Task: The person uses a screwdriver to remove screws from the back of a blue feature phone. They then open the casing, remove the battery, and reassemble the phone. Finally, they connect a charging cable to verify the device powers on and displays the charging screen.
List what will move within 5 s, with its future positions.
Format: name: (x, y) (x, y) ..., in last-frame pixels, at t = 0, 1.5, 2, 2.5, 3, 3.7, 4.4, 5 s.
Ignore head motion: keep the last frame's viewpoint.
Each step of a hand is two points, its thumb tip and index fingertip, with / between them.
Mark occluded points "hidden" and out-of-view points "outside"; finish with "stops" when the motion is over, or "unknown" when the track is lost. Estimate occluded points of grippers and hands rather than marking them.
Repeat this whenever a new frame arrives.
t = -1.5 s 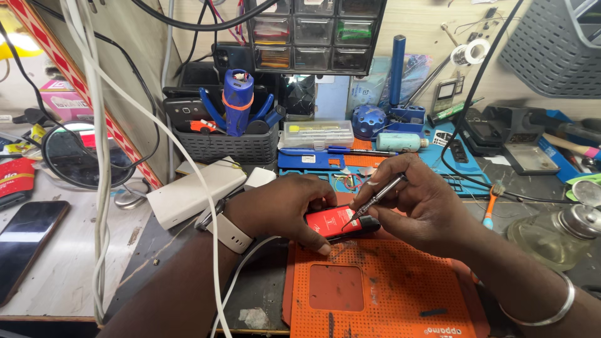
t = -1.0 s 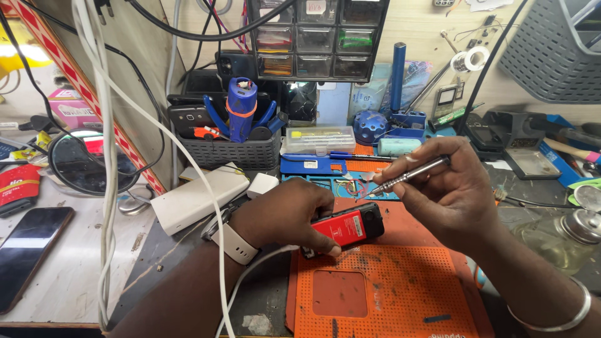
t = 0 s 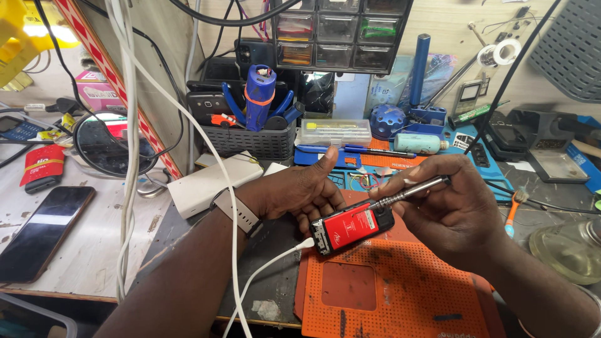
black feature phone with white cable plugged in: (352, 226) (346, 193) stops
red phone battery: (351, 226) (346, 195) stops
silver precision screwdriver: (404, 194) (385, 213) (382, 216) (377, 221) (376, 224) (375, 219) (453, 154) (441, 152)
left hand: (328, 147)/(340, 218) (344, 193)/(335, 194) (344, 193)/(335, 194) (344, 195)/(330, 195) (345, 195)/(333, 197) (347, 194)/(337, 196) stops
right hand: (403, 207)/(415, 178) (382, 223)/(387, 201) (381, 227)/(383, 205) (368, 232)/(372, 206) (362, 237)/(372, 215) (372, 234)/(369, 211) (451, 144)/(464, 127) (439, 148)/(452, 134)

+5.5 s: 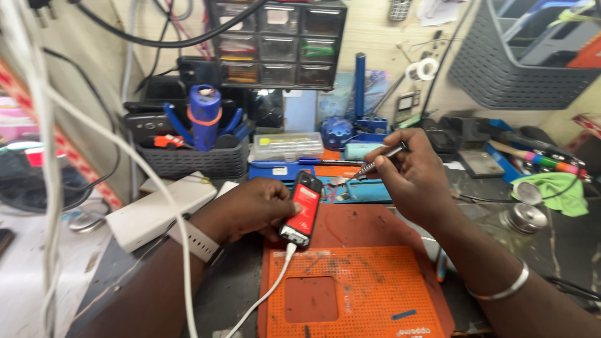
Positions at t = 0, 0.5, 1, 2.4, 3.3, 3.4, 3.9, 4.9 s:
black feature phone with white cable plugged in: (302, 208) (307, 210) (307, 211) (304, 234) (306, 222) (302, 234) (307, 230) (321, 251)
red phone battery: (303, 209) (307, 210) (307, 211) hidden (309, 221) (311, 220) (320, 218) (318, 251)
silver precision screwdriver: (377, 163) (326, 205) (324, 209) hidden (284, 219) (292, 214) (291, 213) (364, 170)
left hand: (298, 208)/(291, 212) (294, 210)/(297, 211) (294, 210)/(298, 212) (299, 199)/(294, 213) (290, 210)/(296, 209) (291, 208)/(297, 211) (291, 206)/(296, 212) (307, 225)/(305, 222)
right hand: (378, 158)/(387, 142) (334, 211)/(337, 190) (331, 215)/(334, 195) (281, 232)/(281, 209) (282, 233)/(278, 203) (283, 231)/(285, 202) (292, 230)/(286, 200) (355, 165)/(362, 149)

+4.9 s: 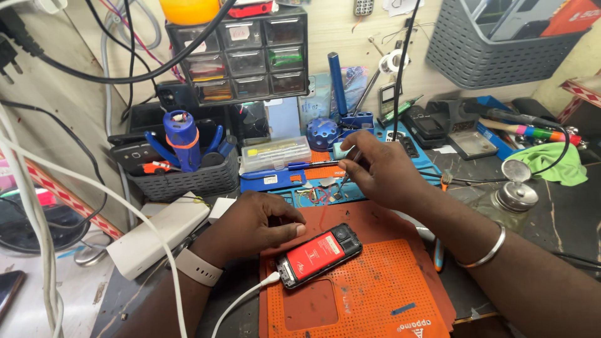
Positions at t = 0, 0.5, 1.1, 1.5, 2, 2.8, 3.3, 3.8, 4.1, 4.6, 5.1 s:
black feature phone with white cable plugged in: (319, 255) (319, 255) (319, 255) (319, 255) (319, 255) (319, 255) (327, 251) (340, 254) (340, 256) (324, 255) (324, 255)
red phone battery: (316, 255) (316, 255) (316, 255) (316, 255) (316, 255) (316, 255) (322, 250) (335, 253) (336, 255) (332, 246) (247, 267)
silver precision screwdriver: (351, 169) (338, 175) (329, 183) (330, 186) (327, 188) (328, 189) (361, 154) (355, 156) (356, 155) (357, 155) (335, 199)
left hand: (301, 231)/(300, 228) (301, 223)/(299, 209) (301, 216)/(301, 212) (298, 218)/(300, 211) (299, 220)/(298, 215) (300, 222)/(298, 217) (330, 279)/(321, 234) (360, 287)/(339, 248) (359, 291)/(331, 251) (363, 272)/(327, 240) (294, 244)/(281, 240)
right hand: (341, 165)/(347, 149) (336, 170)/(338, 149) (325, 186)/(330, 170) (325, 188)/(330, 170) (324, 193)/(326, 175) (322, 194)/(327, 172) (353, 144)/(365, 133) (348, 147)/(359, 136) (351, 145)/(362, 133) (352, 146)/(362, 134) (333, 204)/(326, 173)

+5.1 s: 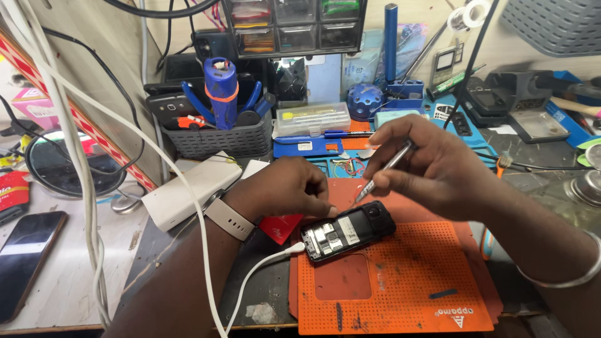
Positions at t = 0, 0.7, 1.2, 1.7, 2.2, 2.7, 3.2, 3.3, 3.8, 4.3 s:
silver precision screwdriver: (385, 172) (360, 207) (361, 210) (355, 217) (357, 217) (356, 217) (353, 217) (363, 209) (403, 134) (386, 148)
left hand: (330, 216)/(315, 209) (333, 219)/(323, 216) (333, 218)/(324, 215) (332, 218)/(319, 214) (332, 218)/(318, 213) (331, 218)/(319, 215) (327, 220)/(315, 215) (331, 218)/(322, 215) (338, 213)/(330, 210) (339, 183)/(331, 176)
right hand: (383, 177)/(378, 143) (352, 218)/(346, 182) (354, 227)/(351, 194) (358, 242)/(333, 197) (350, 236)/(332, 200) (350, 232)/(334, 200) (354, 234)/(343, 209) (360, 216)/(357, 194) (399, 130)/(409, 107) (384, 146)/(395, 131)

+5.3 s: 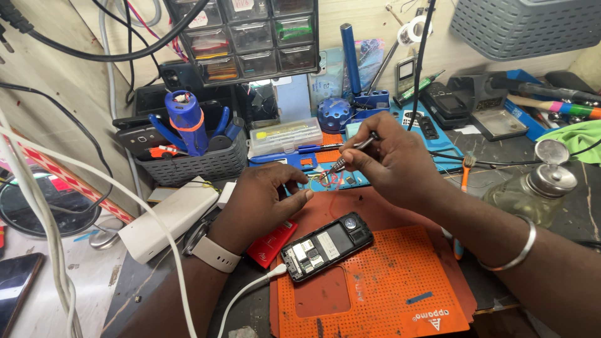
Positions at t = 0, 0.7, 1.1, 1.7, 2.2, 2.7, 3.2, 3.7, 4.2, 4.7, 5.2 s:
black feature phone with white cable plugged in: (327, 247) (327, 247) (327, 247) (321, 242) (318, 245) (313, 244) (312, 244) (315, 244) (317, 245) (315, 246) (324, 245)
silver precision screwdriver: (347, 158) (327, 163) (328, 165) (254, 193) (233, 213) (195, 228) (190, 233) (242, 222) (237, 226) (235, 218) (341, 184)
left hand: (311, 195)/(305, 184) (311, 200)/(303, 196) (312, 202)/(305, 198) (299, 237)/(294, 231) (294, 236)/(296, 233) (291, 236)/(293, 233) (292, 235)/(295, 234) (294, 235)/(295, 233) stops
right hand: (347, 154)/(359, 142) (344, 163)/(355, 147) (341, 169)/(350, 149) (324, 189)/(323, 149) (315, 204)/(301, 171) (310, 214)/(283, 182) (305, 213)/(287, 187) (298, 209)/(291, 182) (304, 212)/(287, 191) (305, 220)/(291, 175) (363, 186)/(361, 183)

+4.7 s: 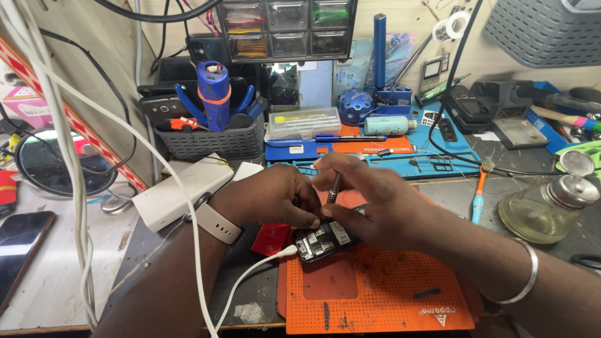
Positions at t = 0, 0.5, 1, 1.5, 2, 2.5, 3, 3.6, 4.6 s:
silver precision screwdriver: (333, 191) (395, 176) (387, 218) (387, 218) (387, 218) (387, 218) (387, 218) hidden hidden
short red wire: (350, 198) (350, 198) (348, 191) (349, 177) (347, 175) (334, 178) hidden hidden hidden
left hand: (312, 225)/(314, 222) (314, 229)/(315, 224) (313, 227)/(316, 222) (313, 227)/(316, 220) (323, 217)/(320, 210) (329, 182)/(328, 181) (309, 164)/(307, 146) (320, 185)/(313, 179) (314, 268)/(301, 228)
right hand: (329, 210)/(324, 164) (386, 185)/(383, 181) (362, 177)/(362, 170) (359, 174)/(363, 165) (362, 180)/(364, 174) (348, 187)/(348, 164) (352, 178)/(348, 172) (342, 213)/(334, 205) (340, 230)/(337, 220)

